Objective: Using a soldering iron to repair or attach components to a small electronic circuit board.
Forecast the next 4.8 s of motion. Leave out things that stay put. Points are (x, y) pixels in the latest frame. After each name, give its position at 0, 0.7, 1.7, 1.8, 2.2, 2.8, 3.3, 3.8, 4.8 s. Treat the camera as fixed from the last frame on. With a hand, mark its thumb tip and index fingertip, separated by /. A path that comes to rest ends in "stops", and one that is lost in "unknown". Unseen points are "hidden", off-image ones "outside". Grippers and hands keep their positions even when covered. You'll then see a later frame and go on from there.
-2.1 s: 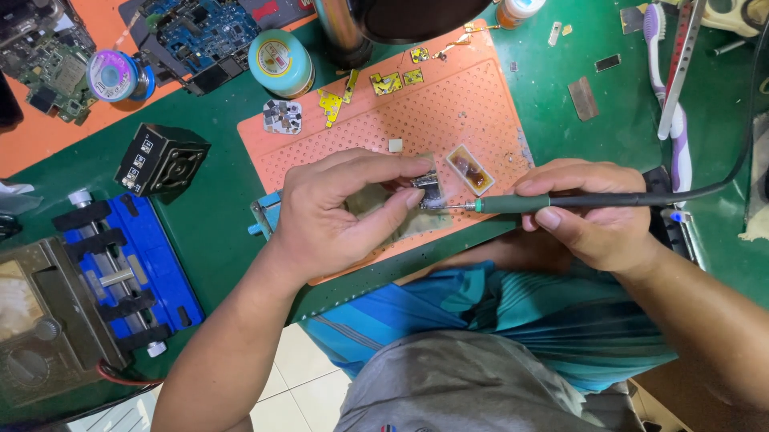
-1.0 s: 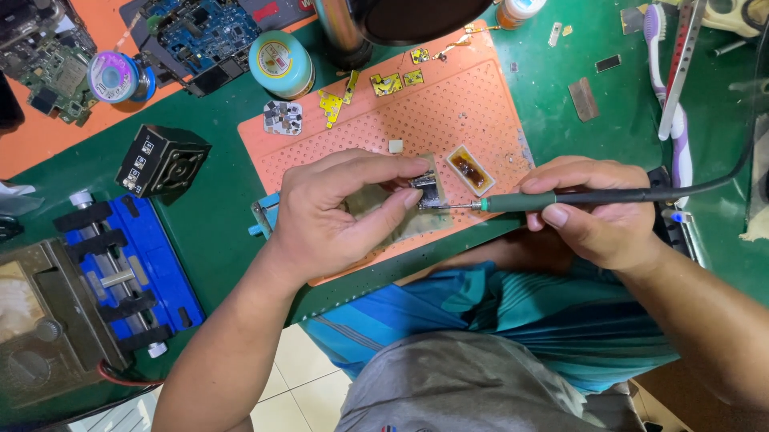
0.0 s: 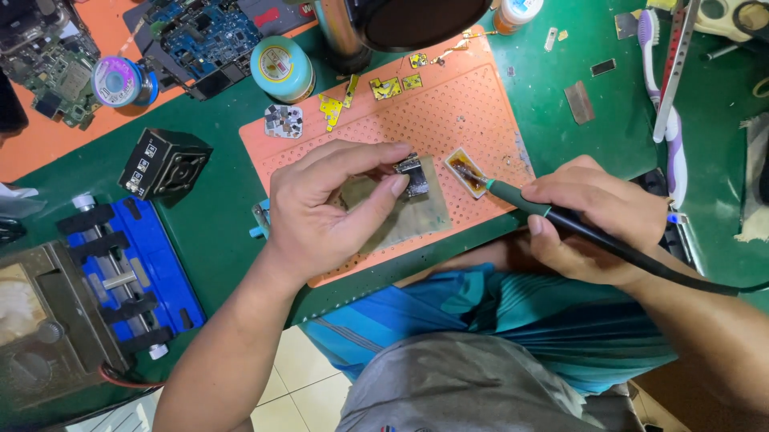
small black circuit board: (412, 178) (428, 194) (431, 197) (431, 197) (432, 197) (431, 196) (430, 196) (430, 197) (424, 191)
left hand: (402, 175)/(400, 150) (416, 193)/(421, 174) (418, 199)/(422, 181) (419, 198)/(424, 180) (417, 197)/(425, 178) (417, 198)/(425, 178) (419, 197)/(423, 179) (417, 197)/(424, 175) (413, 192)/(418, 164)

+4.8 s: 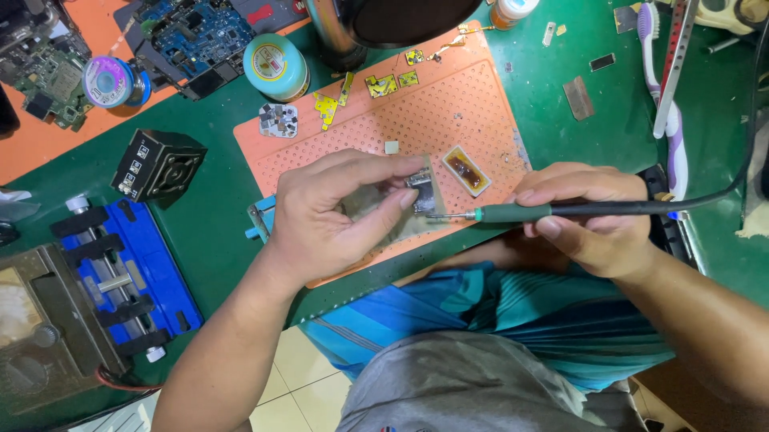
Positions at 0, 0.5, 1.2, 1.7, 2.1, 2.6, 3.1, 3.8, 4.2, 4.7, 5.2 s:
soldering iron with green grip: (550, 211) (560, 204) (571, 214) (544, 214) (543, 213) (546, 213) (545, 211) (548, 210) (549, 210) (556, 207) (587, 206)
small black circuit board: (422, 192) (411, 176) (421, 189) (425, 194) (425, 195) (425, 197) (428, 199) (429, 198) (428, 198) (427, 198) (415, 185)
left hand: (411, 193)/(415, 164) (400, 175)/(395, 145) (412, 188)/(414, 163) (415, 194)/(417, 170) (414, 193)/(417, 171) (415, 196)/(418, 174) (416, 198)/(419, 177) (414, 199)/(421, 177) (414, 198)/(421, 178) (414, 199)/(421, 177) (401, 187)/(405, 152)
right hand: (546, 225)/(528, 201) (541, 214)/(537, 185) (566, 224)/(546, 200) (535, 222)/(523, 200) (535, 224)/(522, 199) (536, 223)/(522, 203) (536, 222)/(524, 200) (538, 220)/(523, 199) (539, 220)/(525, 197) (547, 217)/(530, 195) (569, 210)/(566, 183)

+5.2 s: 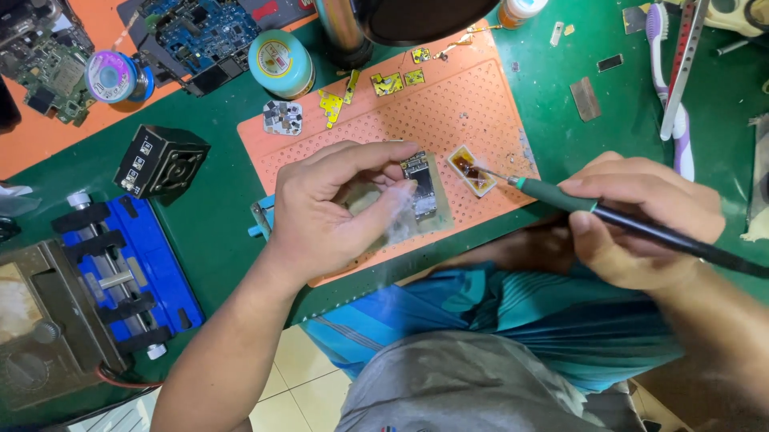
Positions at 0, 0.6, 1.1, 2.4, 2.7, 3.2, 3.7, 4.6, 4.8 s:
soldering iron with green grip: (594, 209) (557, 219) (567, 209) (563, 210) (565, 208) (563, 210) (565, 208) (557, 219) (546, 224)
left hand: (407, 188)/(411, 152) (406, 187)/(406, 150) (418, 195)/(421, 163) (420, 196)/(424, 168) (421, 197)/(425, 169) (419, 197)/(423, 168) (421, 198)/(425, 169) (413, 185)/(412, 155) (410, 187)/(412, 155)
right hand: (576, 213)/(572, 185) (537, 233)/(538, 201) (558, 221)/(541, 198) (552, 221)/(538, 204) (555, 218)/(541, 201) (556, 219)/(538, 202) (554, 219)/(539, 199) (539, 228)/(540, 201) (529, 233)/(531, 211)

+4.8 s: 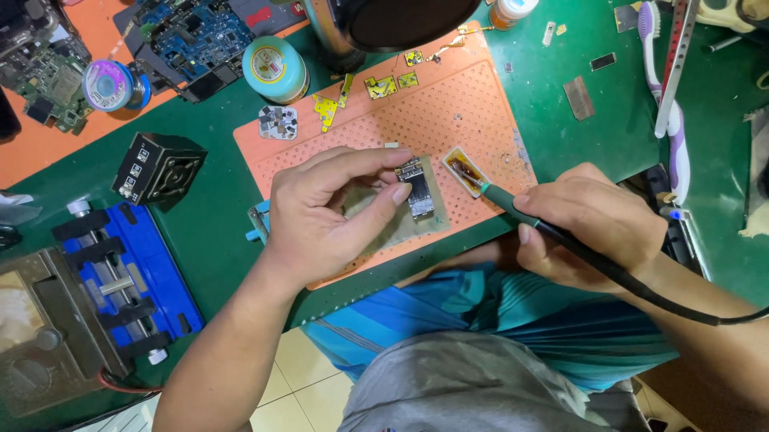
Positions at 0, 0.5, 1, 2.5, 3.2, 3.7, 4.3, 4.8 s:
soldering iron with green grip: (538, 223) (584, 217) (549, 212) stops
left hand: (402, 189)/(403, 157) (406, 192)/(408, 160) (412, 196)/(415, 168) stops
right hand: (522, 232)/(524, 210) (574, 228)/(558, 202) (539, 222)/(525, 200) (543, 220)/(529, 199) (544, 220)/(528, 198) (545, 220)/(531, 199) (543, 218)/(531, 199) (539, 221)/(526, 200)

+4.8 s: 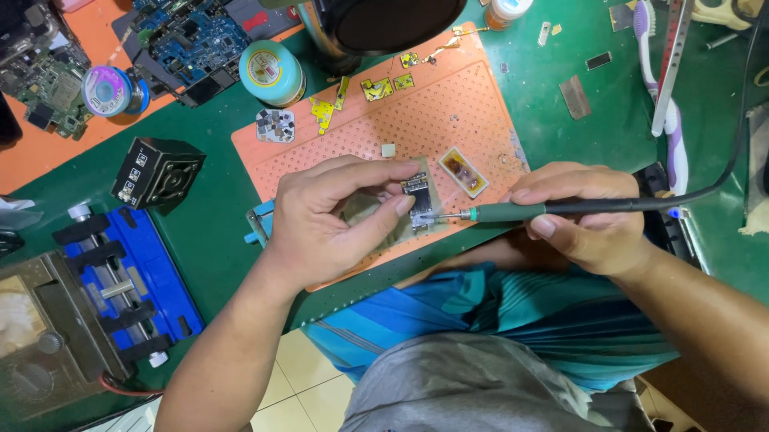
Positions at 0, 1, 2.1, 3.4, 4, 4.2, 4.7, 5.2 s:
soldering iron with green grip: (544, 209) (536, 223) (546, 213) (540, 216) (552, 211) (552, 211) (553, 210) (596, 212)
left hand: (407, 199)/(413, 170) (394, 187)/(393, 153) (401, 195)/(403, 161) stops
right hand: (535, 220)/(521, 199) (520, 230)/(522, 208) (537, 223)/(524, 202) (532, 228)/(519, 207) (543, 220)/(527, 199) (544, 221)/(529, 199) (546, 219)/(530, 198) (579, 217)/(573, 190)

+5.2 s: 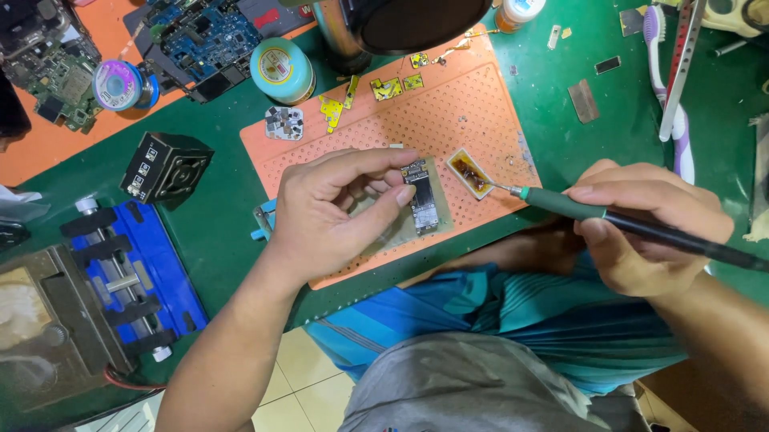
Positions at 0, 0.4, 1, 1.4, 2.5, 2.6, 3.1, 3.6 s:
soldering iron with green grip: (604, 215) (569, 215) (604, 198) (590, 204) (557, 215) (555, 215) stops
right hand: (587, 219)/(582, 192) (551, 222)/(551, 194) (593, 201)/(584, 177) (585, 214)/(566, 192) (547, 224)/(533, 205) (544, 225)/(532, 205) (536, 231)/(523, 209) (543, 228)/(527, 204)

